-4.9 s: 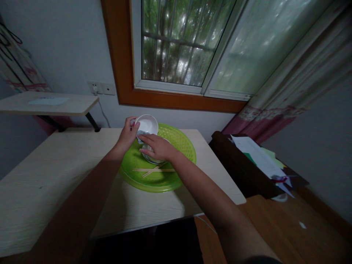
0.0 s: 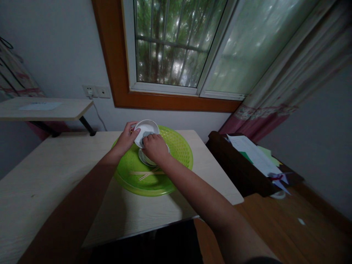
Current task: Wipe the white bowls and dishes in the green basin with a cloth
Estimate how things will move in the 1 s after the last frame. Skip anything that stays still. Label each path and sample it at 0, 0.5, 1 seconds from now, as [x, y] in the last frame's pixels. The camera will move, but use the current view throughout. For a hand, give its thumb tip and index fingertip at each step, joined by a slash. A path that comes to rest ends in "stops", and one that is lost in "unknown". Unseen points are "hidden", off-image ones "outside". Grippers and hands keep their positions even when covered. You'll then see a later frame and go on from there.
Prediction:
right hand: [145, 145]/[146, 142] [141, 147]/[136, 141] [144, 148]/[141, 131]

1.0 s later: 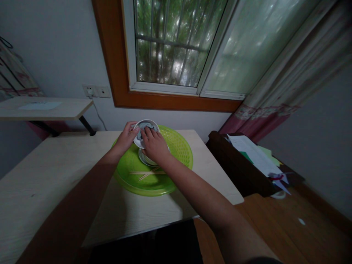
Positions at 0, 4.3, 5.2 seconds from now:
grey cloth: [145, 131] [138, 137] [141, 136]
left hand: [139, 128]/[138, 125] [135, 125]/[135, 117] [135, 125]/[136, 120]
right hand: [143, 148]/[141, 131] [141, 151]/[135, 142] [142, 146]/[140, 143]

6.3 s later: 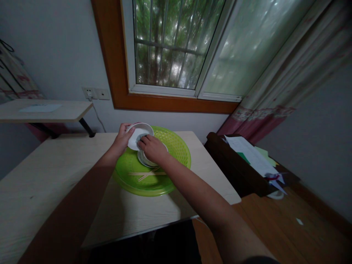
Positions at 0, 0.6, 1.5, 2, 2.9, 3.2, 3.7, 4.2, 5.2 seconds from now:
grey cloth: [141, 139] [137, 139] [142, 137] [144, 134] [136, 143] [145, 136] [162, 128] [156, 130] hidden
right hand: [142, 147]/[140, 145] [136, 152]/[134, 145] [133, 154]/[133, 143] [135, 146]/[141, 136] [133, 153]/[133, 146] [145, 147]/[142, 143] [166, 127]/[165, 123] [148, 136]/[151, 125] [156, 135]/[151, 129]

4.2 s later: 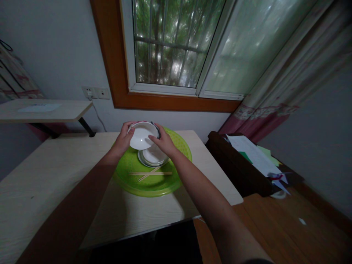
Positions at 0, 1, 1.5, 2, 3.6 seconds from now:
left hand: [134, 127]/[135, 124] [136, 135]/[139, 126] [133, 139]/[139, 125] unknown
right hand: [149, 136]/[151, 124] [156, 134]/[151, 128] stops

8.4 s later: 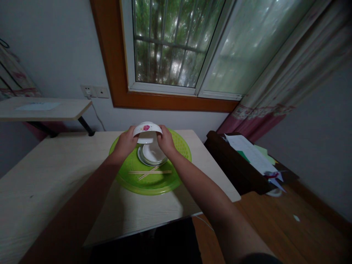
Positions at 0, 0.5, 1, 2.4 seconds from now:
white bowl with pink flowers: [147, 131] [140, 131] [139, 129] [147, 132]
grey cloth: hidden [148, 119] [153, 126] hidden
right hand: [158, 133]/[154, 129] [150, 136]/[143, 126] [152, 134]/[147, 125] [154, 137]/[153, 130]

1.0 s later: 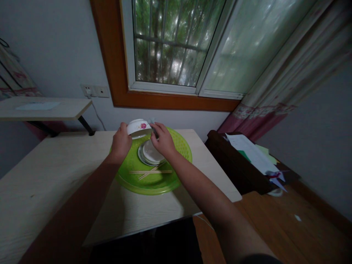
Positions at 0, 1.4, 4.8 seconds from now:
white bowl with pink flowers: [139, 128] [147, 132] [142, 142]
left hand: [132, 133]/[132, 127] [134, 137]/[137, 126] [139, 138]/[142, 133]
right hand: [152, 134]/[147, 125] [154, 137]/[153, 130] [145, 136]/[141, 135]

